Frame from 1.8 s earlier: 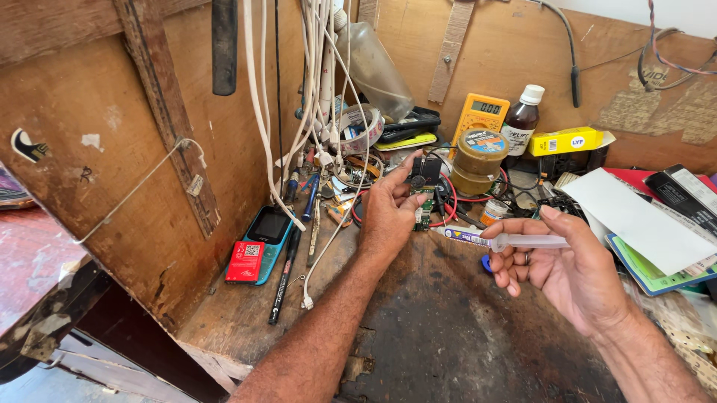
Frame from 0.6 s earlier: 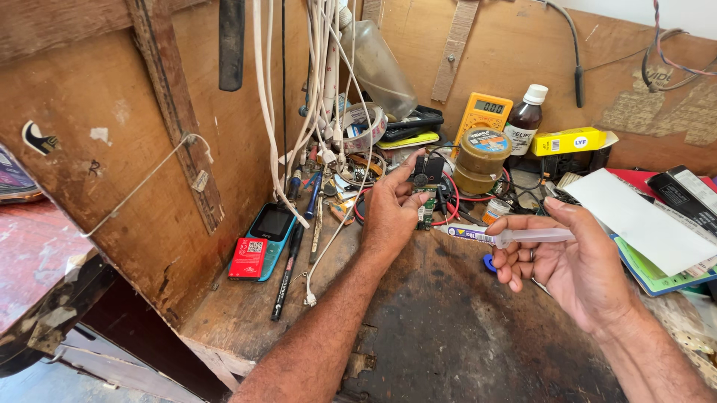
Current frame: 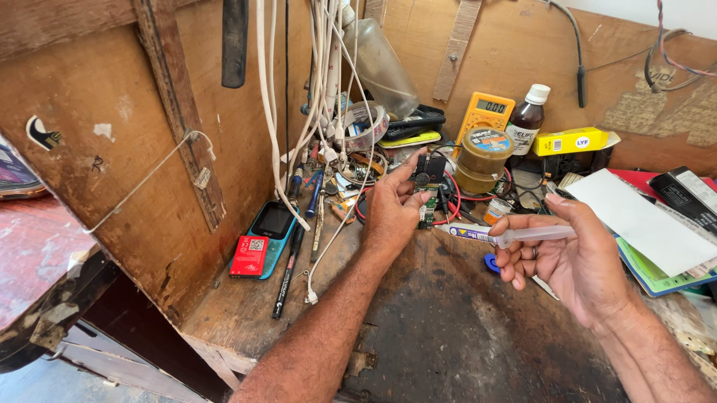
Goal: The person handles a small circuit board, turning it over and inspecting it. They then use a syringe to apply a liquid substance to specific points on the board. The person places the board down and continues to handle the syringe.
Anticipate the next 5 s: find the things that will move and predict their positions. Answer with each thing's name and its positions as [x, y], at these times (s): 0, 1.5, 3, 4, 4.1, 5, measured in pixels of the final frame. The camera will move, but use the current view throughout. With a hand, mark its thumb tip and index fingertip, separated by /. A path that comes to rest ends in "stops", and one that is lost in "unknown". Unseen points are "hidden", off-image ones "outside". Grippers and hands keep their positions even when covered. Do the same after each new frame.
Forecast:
small green and black circuit board: [428, 188] [428, 188] [415, 184] stops
translucent syringe plunger: [540, 233] [539, 231] [555, 242] [533, 267] [527, 267] [513, 276]
left hand: [426, 197]/[422, 149] [428, 197]/[421, 148] [418, 187]/[397, 148] [414, 186]/[397, 156] stops
right hand: [554, 195]/[493, 233] [563, 188]/[494, 232] [591, 209]/[506, 234] [569, 240]/[490, 250] [562, 242]/[487, 253] [541, 258]/[484, 260]

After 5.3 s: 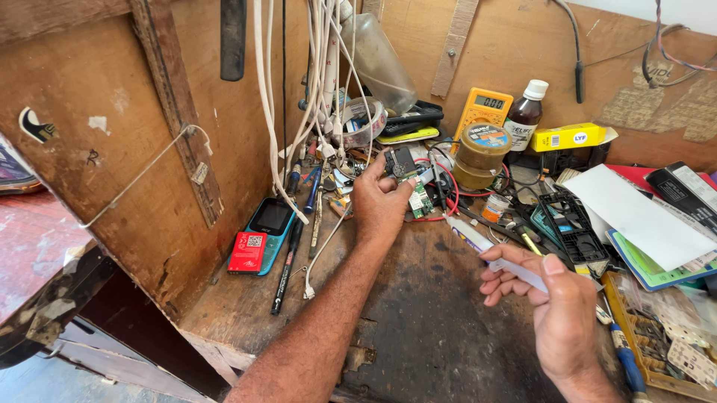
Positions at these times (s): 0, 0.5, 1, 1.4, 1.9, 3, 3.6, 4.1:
translucent syringe plunger: [522, 273] [523, 267] [527, 263] [517, 263] [527, 265] [543, 275] stops
left hand: [413, 183]/[395, 149] [425, 187]/[408, 142] [424, 188]/[411, 141] [424, 189]/[411, 141] [422, 184]/[401, 142] [412, 180]/[397, 153] stops
right hand: [554, 256]/[493, 257] [554, 242]/[490, 252] [556, 235]/[490, 248] [549, 235]/[485, 250] [561, 238]/[494, 252] [587, 252]/[498, 250] [587, 255]/[498, 254] [581, 255]/[495, 254]

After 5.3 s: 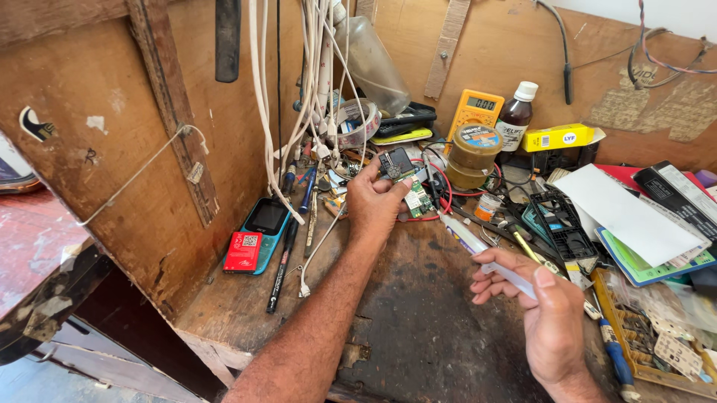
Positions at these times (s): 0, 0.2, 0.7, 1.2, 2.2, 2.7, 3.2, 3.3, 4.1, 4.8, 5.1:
small green and black circuit board: [408, 182] [408, 183] [413, 187] [426, 198] [441, 167] stops
labelled flux syringe: [464, 235] [463, 238] [486, 235] [521, 225] [470, 213] [467, 209] [461, 211] [465, 208] [457, 193] [448, 195] [449, 197]
translucent syringe plunger: [514, 280] [509, 284] [557, 286] [595, 280] [497, 247] [499, 247] hidden hidden hidden [565, 292] [565, 292]
blue syringe cap: [484, 257] [484, 257] [484, 257] [484, 257] [484, 257] [484, 257] [484, 257] [484, 257] [489, 224] [485, 202] [485, 203]
left hand: [411, 182]/[394, 154] [411, 183]/[394, 154] [415, 185]/[389, 165] [416, 176]/[386, 145] [463, 193]/[462, 196] [458, 192]/[454, 196] [466, 200]/[458, 196] [470, 205]/[461, 197] [466, 205]/[459, 181] [438, 191]/[438, 187] [439, 194]/[437, 184]
right hand: [544, 267]/[486, 260] [536, 273]/[482, 263] [605, 271]/[514, 260] [647, 263]/[556, 242] [507, 260]/[499, 253] [514, 269]/[518, 254] [555, 269]/[573, 255] [511, 268]/[523, 251] [499, 229]/[493, 219] [493, 206]/[491, 194] [492, 207]/[491, 196]

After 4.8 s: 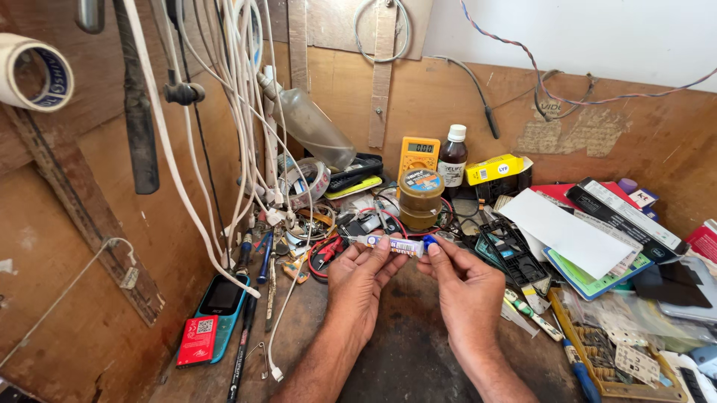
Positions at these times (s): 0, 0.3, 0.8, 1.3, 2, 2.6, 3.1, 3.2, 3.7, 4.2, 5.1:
small green and black circuit board: [354, 229] [354, 229] [354, 229] [354, 229] [354, 229] [354, 229] [354, 229] [354, 229] [354, 229] [386, 272] [420, 299]
labelled flux syringe: [392, 244] [392, 246] [394, 245] [389, 243] [384, 243] [390, 259] [319, 221] [308, 219] [307, 232] [306, 246] [306, 246]
blue syringe cap: [429, 243] [429, 245] [427, 246] [421, 242] [415, 245] [404, 280] hidden hidden hidden [297, 268] [297, 268]
left hand: [383, 241]/[384, 236] [384, 244]/[383, 233] [383, 241]/[386, 237] [381, 240]/[383, 238] [382, 236]/[380, 235] [398, 248]/[394, 245] [323, 230]/[316, 235] [312, 231]/[302, 231] [319, 239]/[304, 223] [364, 241]/[325, 222] [407, 262]/[391, 253]
right hand: [433, 248]/[432, 236] [433, 249]/[432, 238] [431, 252]/[433, 236] [421, 256]/[427, 238] [400, 273]/[417, 238] [418, 270]/[426, 254] [419, 272]/[426, 260] [420, 274]/[426, 262] [423, 271]/[427, 262] [425, 272]/[430, 263] [436, 267]/[440, 256]

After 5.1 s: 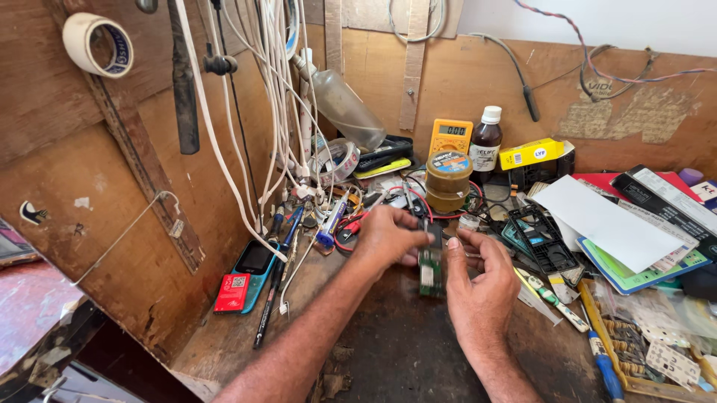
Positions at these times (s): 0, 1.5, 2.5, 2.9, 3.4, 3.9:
small green and black circuit board: [430, 263] [438, 258] [449, 281] [451, 270] [453, 248] [439, 261]
left hand: [429, 238]/[415, 229] [431, 271]/[420, 239] [447, 291]/[422, 237] [441, 284]/[418, 237] [441, 264]/[421, 233] [445, 251]/[419, 236]
right hand: [455, 241]/[461, 231] [470, 239]/[472, 233] [475, 241]/[478, 235] [476, 246]/[480, 239] [475, 246]/[479, 239] [502, 247]/[502, 240]

